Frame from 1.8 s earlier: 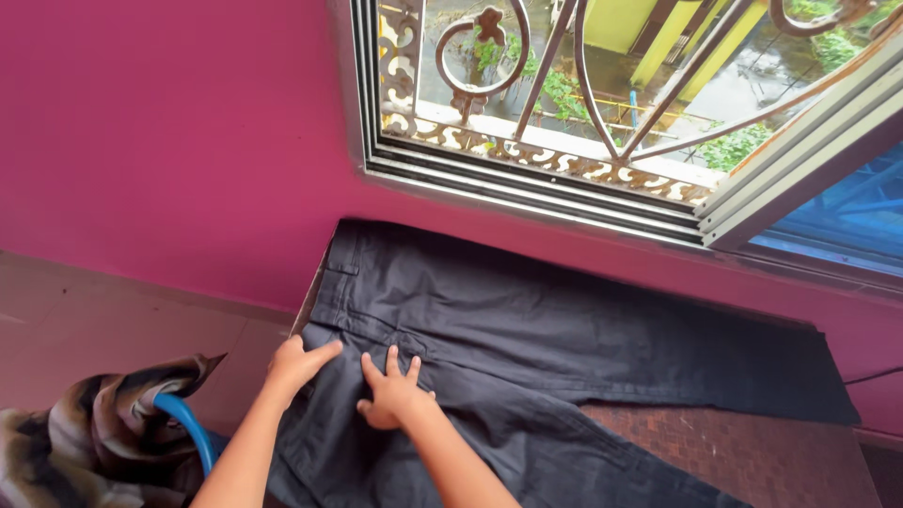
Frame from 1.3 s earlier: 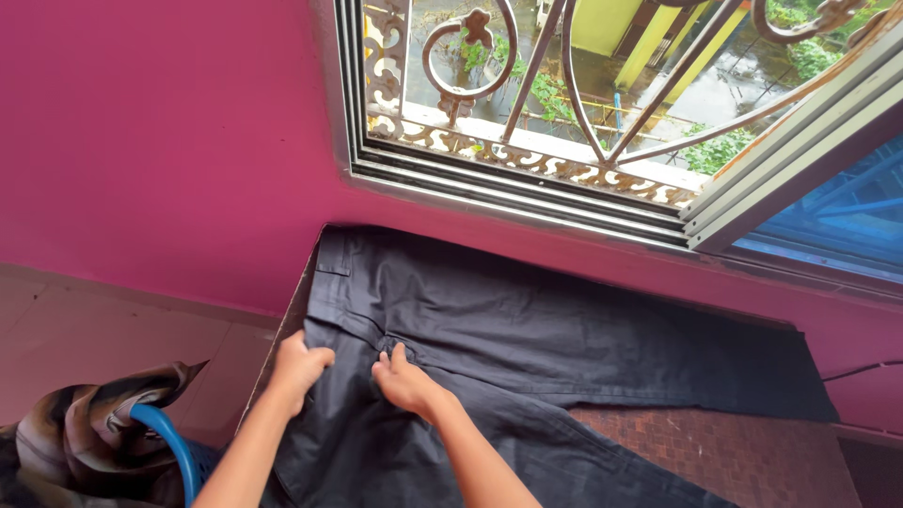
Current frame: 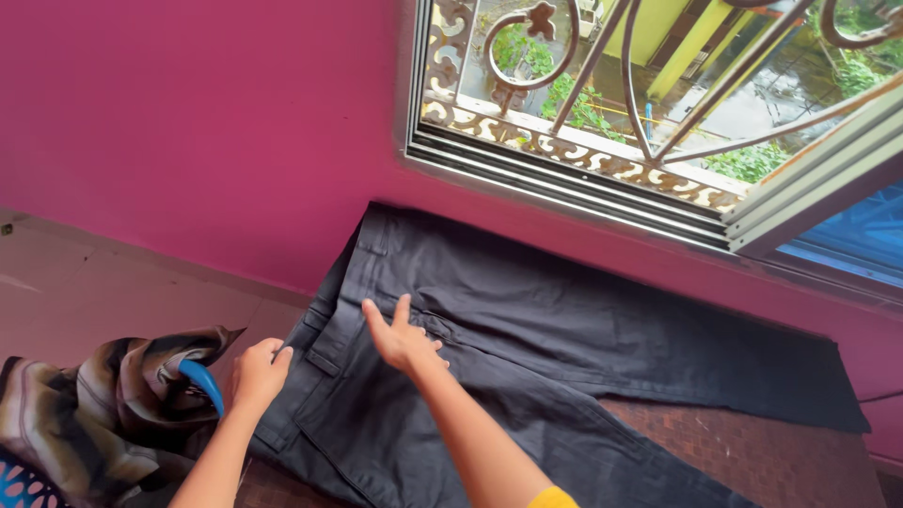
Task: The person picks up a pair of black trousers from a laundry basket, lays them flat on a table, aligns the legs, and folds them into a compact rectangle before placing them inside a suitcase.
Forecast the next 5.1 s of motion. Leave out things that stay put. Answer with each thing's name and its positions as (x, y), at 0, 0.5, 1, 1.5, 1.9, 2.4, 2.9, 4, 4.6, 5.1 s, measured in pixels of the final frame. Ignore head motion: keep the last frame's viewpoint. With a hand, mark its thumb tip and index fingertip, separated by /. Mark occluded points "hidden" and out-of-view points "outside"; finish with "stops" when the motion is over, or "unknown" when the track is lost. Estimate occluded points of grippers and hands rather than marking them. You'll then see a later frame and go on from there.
black trousers: (515, 360) (518, 358) (506, 359) (520, 366) (526, 366) (534, 368) (539, 386) (548, 371) (542, 379) (573, 387)
left hand: (292, 346)/(284, 343) (293, 400)/(274, 401) (365, 402)/(363, 358) (424, 417)/(414, 372) (425, 415)/(416, 369) (508, 440)/(499, 397) (508, 456)/(479, 393) (484, 480)/(480, 415) (328, 465)/(367, 434) (361, 380)/(366, 379)
right hand: (367, 306)/(410, 297) (354, 385)/(374, 329) (520, 395)/(529, 371) (642, 481)/(672, 444) outside/(783, 499) outside outside outside outside outside

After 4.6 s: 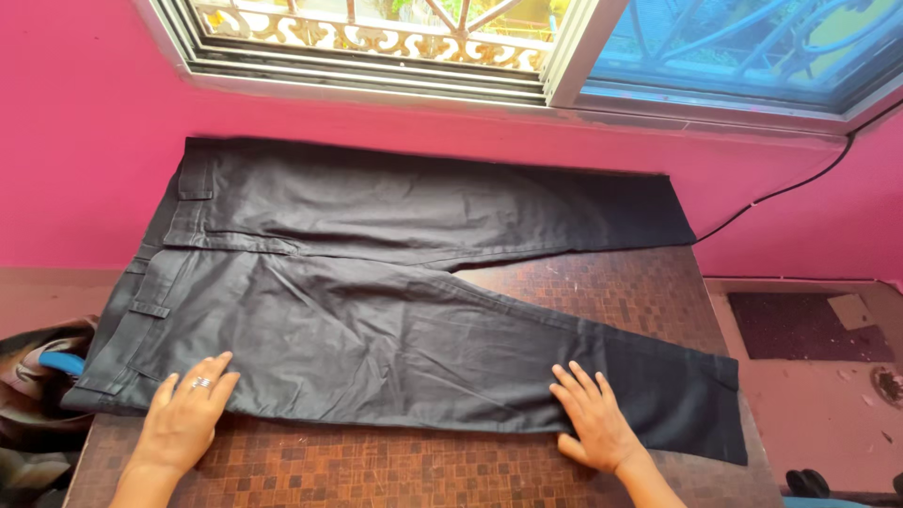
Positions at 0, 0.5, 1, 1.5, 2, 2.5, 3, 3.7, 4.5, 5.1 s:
black trousers: (395, 275) (406, 270) (402, 241) (393, 228) (400, 247) (400, 292) (412, 306) (400, 308) (391, 307) (398, 308)
left hand: (202, 406)/(238, 369) (192, 316)/(198, 313) (187, 208)/(194, 205) (231, 147)/(237, 143) (328, 248)/(312, 213) (294, 308)/(280, 269) (316, 287)/(345, 253) (320, 259)/(338, 235) (330, 236)/(339, 228) (365, 282)/(352, 240)
right hand: (558, 443)/(549, 386) (642, 354)/(627, 338) (688, 257)/(689, 251) (653, 203)/(655, 201) (517, 263)/(549, 230) (511, 319)/(550, 286) (638, 329)/(676, 308) (470, 264)/(470, 243) (460, 249)/(464, 245) (459, 279)/(486, 252)

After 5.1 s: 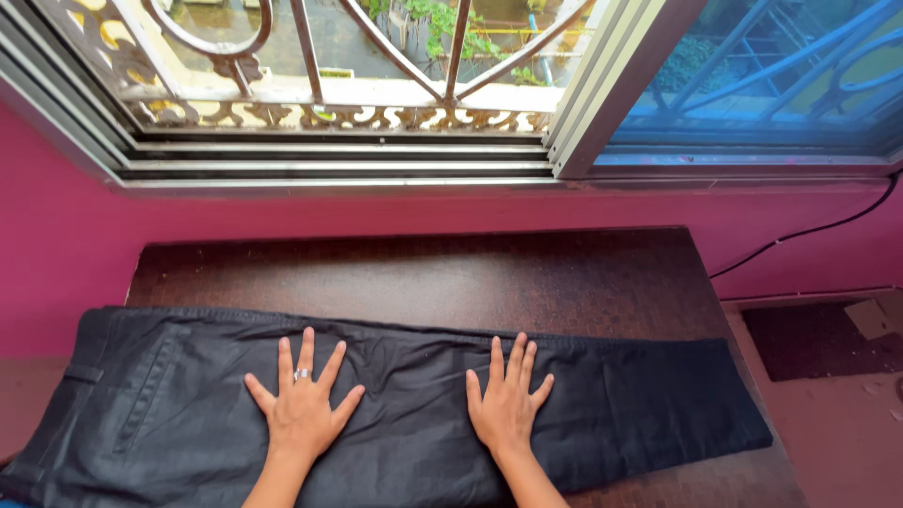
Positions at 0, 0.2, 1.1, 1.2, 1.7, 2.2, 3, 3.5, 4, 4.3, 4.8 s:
black trousers: (402, 418) (402, 413) (392, 408) (397, 410) (405, 413) (405, 408) (392, 413) (390, 423) (392, 449) (384, 449) (393, 441)
left hand: (361, 388)/(342, 338) (355, 394)/(337, 343) outside/(307, 504) outside outside outside outside/(277, 477) outside/(287, 492) (278, 500)/(261, 440) (271, 497)/(251, 432) (271, 494)/(256, 431)
right hand: (471, 371)/(500, 335) (472, 370)/(501, 334) (419, 471)/(431, 402) (419, 507)/(418, 439) (430, 442)/(430, 432) outside/(422, 447) outside/(391, 469) (474, 424)/(509, 387) (325, 500)/(317, 445) (381, 417)/(386, 361) (494, 383)/(511, 338)

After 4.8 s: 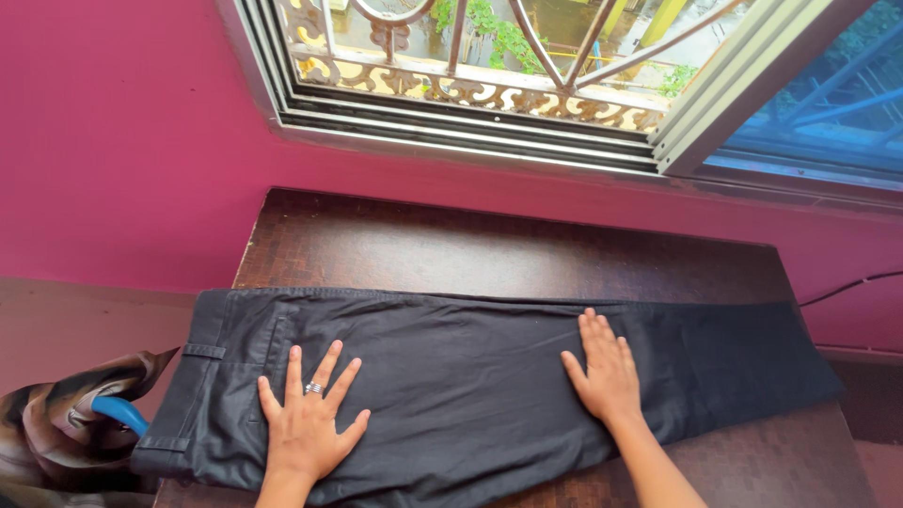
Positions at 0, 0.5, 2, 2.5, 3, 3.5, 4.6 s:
black trousers: (473, 388) (482, 380) (491, 379) (486, 384) (474, 386) (492, 399) (493, 384)
left hand: (364, 414)/(358, 355) (491, 376)/(479, 327) (485, 375)/(473, 328) (483, 371)/(470, 323) (308, 413)/(296, 361) (257, 420)/(234, 378) (216, 406)/(186, 409)
right hand: (566, 353)/(586, 314) (577, 346)/(611, 309) (678, 347)/(714, 314) (511, 402)/(545, 354) (514, 404)/(542, 355) (348, 414)/(372, 358) (314, 448)/(321, 390)

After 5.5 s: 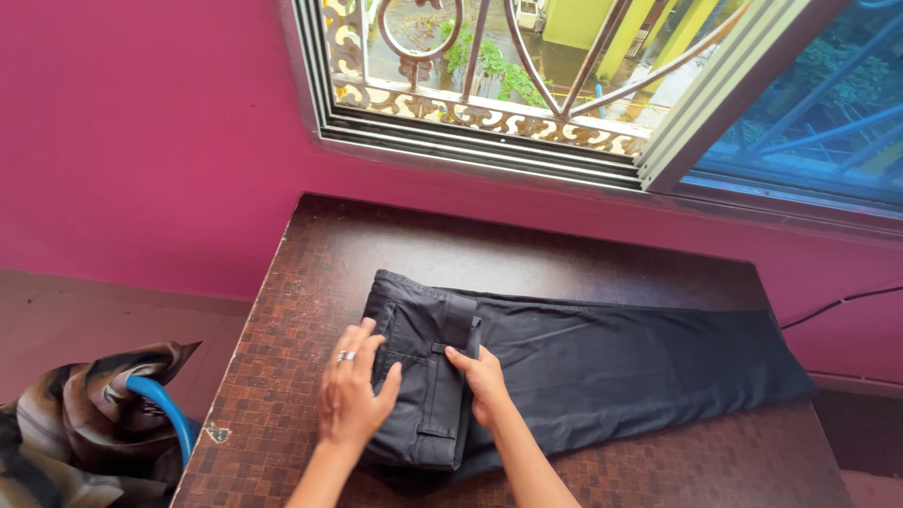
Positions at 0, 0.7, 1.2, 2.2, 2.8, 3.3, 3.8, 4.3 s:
black trousers: (550, 378) (539, 378) (534, 377) (528, 368) (532, 367) (513, 366) (481, 346) (489, 351)
left hand: (395, 364)/(383, 350) (400, 407)/(382, 354) (397, 407)/(383, 355) (411, 375)/(394, 318) (381, 365)/(331, 343) (394, 363)/(375, 339) (365, 340)/(351, 334) (382, 371)/(341, 338)
right hand: (448, 348)/(448, 347) (357, 347)/(380, 302) (353, 349)/(375, 300) (420, 362)/(453, 321) (431, 412)/(454, 363) (401, 366)/(427, 347) (446, 298)/(394, 307) (430, 302)/(422, 310)

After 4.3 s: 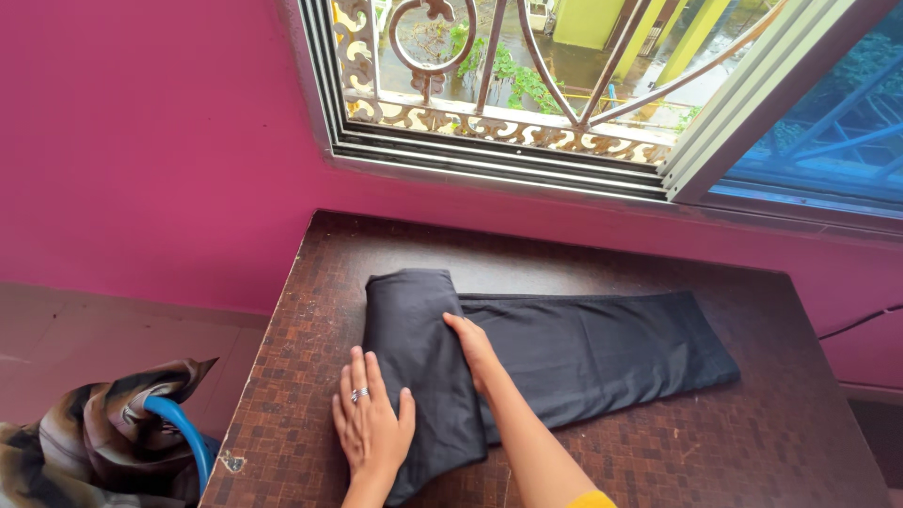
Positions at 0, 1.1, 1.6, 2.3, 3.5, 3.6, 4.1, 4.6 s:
left hand: (399, 387)/(358, 354) (429, 328)/(412, 292) (423, 351)/(408, 316) (426, 363)/(409, 324) outside/(391, 422) (381, 491)/(387, 425) (365, 442)/(378, 417) (397, 481)/(397, 462)
right hand: (446, 315)/(438, 324) (429, 354)/(440, 313) (429, 352)/(441, 312) (431, 412)/(448, 355) (467, 469)/(446, 410) (466, 448)/(449, 404) (465, 422)/(445, 409) (465, 440)/(457, 435)

